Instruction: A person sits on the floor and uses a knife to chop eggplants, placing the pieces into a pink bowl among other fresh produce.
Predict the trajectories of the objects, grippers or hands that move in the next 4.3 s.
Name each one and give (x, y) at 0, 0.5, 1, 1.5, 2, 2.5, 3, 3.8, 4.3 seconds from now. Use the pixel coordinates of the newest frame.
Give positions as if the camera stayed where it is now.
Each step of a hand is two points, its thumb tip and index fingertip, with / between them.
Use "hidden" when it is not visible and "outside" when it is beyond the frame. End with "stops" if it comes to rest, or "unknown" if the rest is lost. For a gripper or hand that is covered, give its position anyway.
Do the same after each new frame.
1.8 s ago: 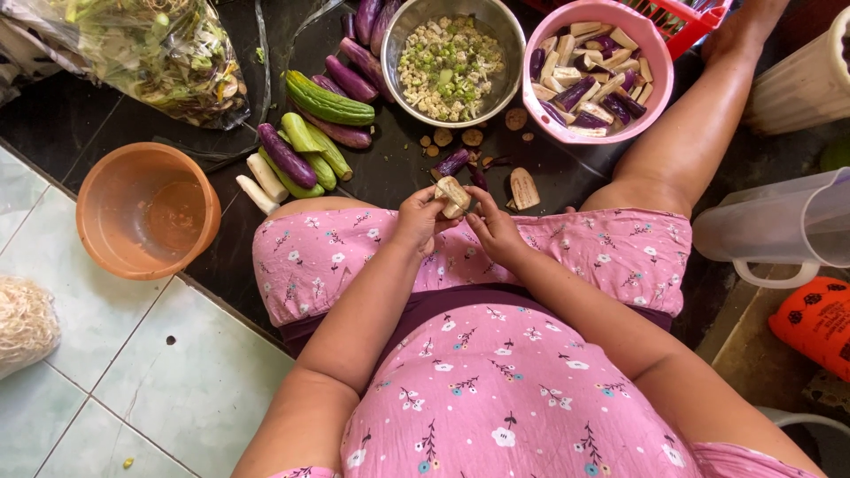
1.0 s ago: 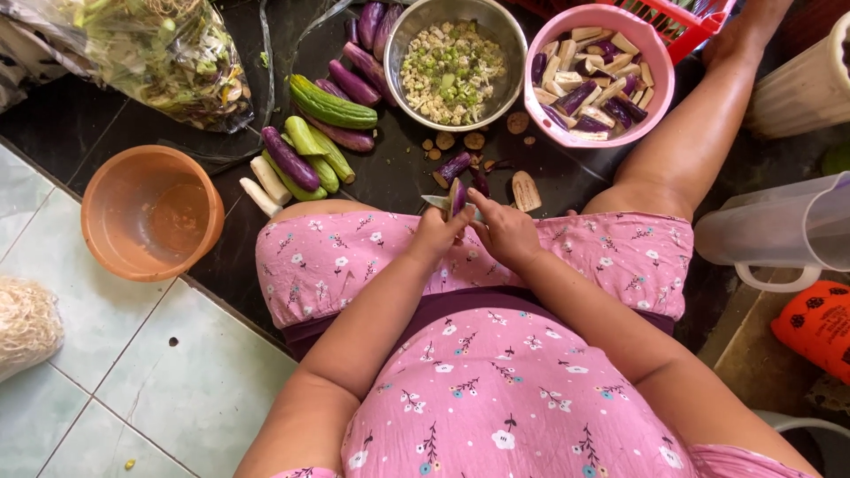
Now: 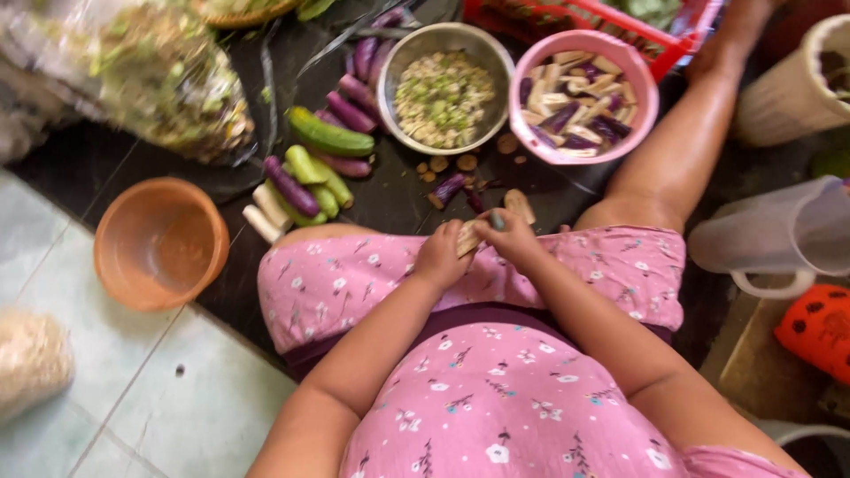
small knife with teal handle: (495, 220) (558, 174) (615, 140) (588, 140) (605, 122) (600, 134) (596, 160) (535, 180) (475, 227)
halved eggplant piece: (469, 238) (518, 181) hidden hidden hidden hidden hidden hidden hidden
halved eggplant piece: (519, 206) (519, 206) (519, 206) (519, 206) (519, 206) (519, 206) (519, 206) (452, 198) (448, 205)
left hand: (473, 253)/(461, 230) (479, 242)/(442, 196) (470, 239)/(448, 206) (473, 244)/(460, 221) (476, 246)/(464, 224) (476, 244)/(466, 221) (499, 222)/(485, 209) (435, 194)/(431, 179) (440, 200)/(428, 185)
right hand: (471, 229)/(477, 220) (539, 177)/(541, 184) (599, 171)/(612, 157) (602, 140)/(592, 138) (617, 142)/(610, 140) (613, 155)/(616, 143) (600, 178)/(604, 163) (537, 193)/(540, 165) (485, 235)/(474, 210)

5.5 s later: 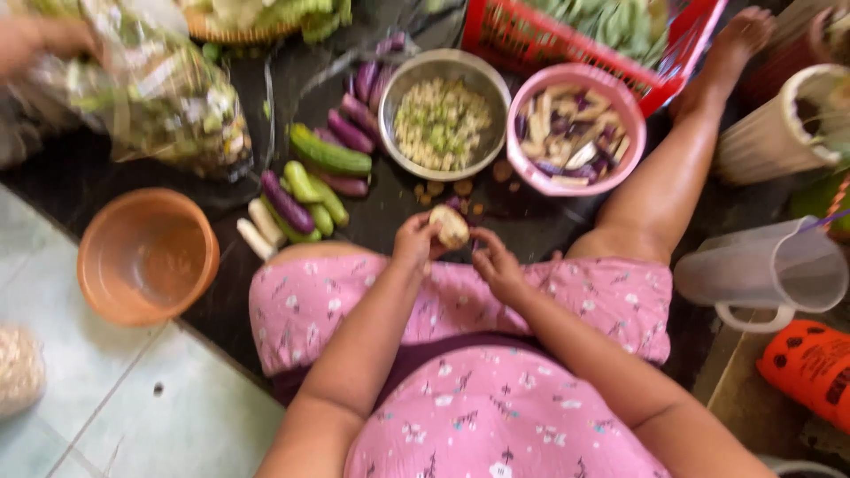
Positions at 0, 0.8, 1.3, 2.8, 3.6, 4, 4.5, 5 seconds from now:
small knife with teal handle: (475, 244) (476, 243) (480, 238) hidden (467, 229) (486, 222) (509, 214) (640, 140)
halved eggplant piece: (449, 227) (458, 222) (461, 221) (468, 219) (461, 220) (466, 241) (483, 227) hidden
left hand: (438, 223)/(433, 212) (452, 226)/(438, 206) (454, 225)/(444, 208) (462, 228)/(456, 208) (481, 244)/(467, 234) (487, 264)/(469, 252) (486, 261)/(457, 214) (476, 249)/(452, 214)
right hand: (476, 255)/(470, 232) (480, 253)/(474, 227) (477, 249)/(474, 225) (480, 246)/(479, 210) (480, 243)/(481, 210) (556, 193)/(549, 187) (492, 222)/(496, 212) (625, 155)/(649, 137)

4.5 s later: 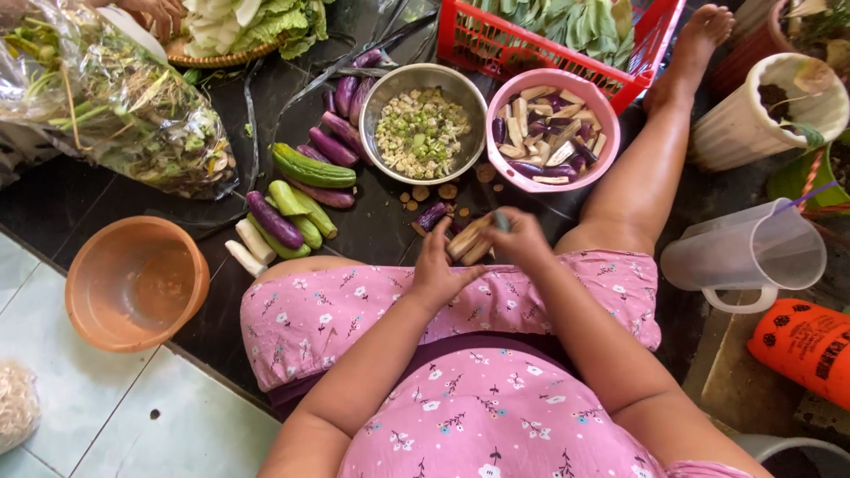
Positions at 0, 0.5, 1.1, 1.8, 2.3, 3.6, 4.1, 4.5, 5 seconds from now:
small knife with teal handle: (499, 220) (625, 138) (555, 169) (584, 167) (599, 168) (448, 229) stops
short purple eggplant piece: (430, 218) (430, 218) (430, 218) (430, 218) (438, 220) (435, 230) stops
left hand: (480, 269)/(448, 223) (470, 257)/(444, 223) (466, 253)/(451, 235) (433, 234)/(428, 228) (438, 238)/(425, 217) (455, 236)/(449, 226) (452, 237)/(446, 228) (450, 239)/(444, 231) (448, 240)/(445, 235)
right hand: (483, 229)/(487, 219) (611, 155)/(633, 135) (559, 188)/(560, 174) (592, 173)/(592, 165) (597, 179)/(601, 161) (470, 248)/(457, 221) stops

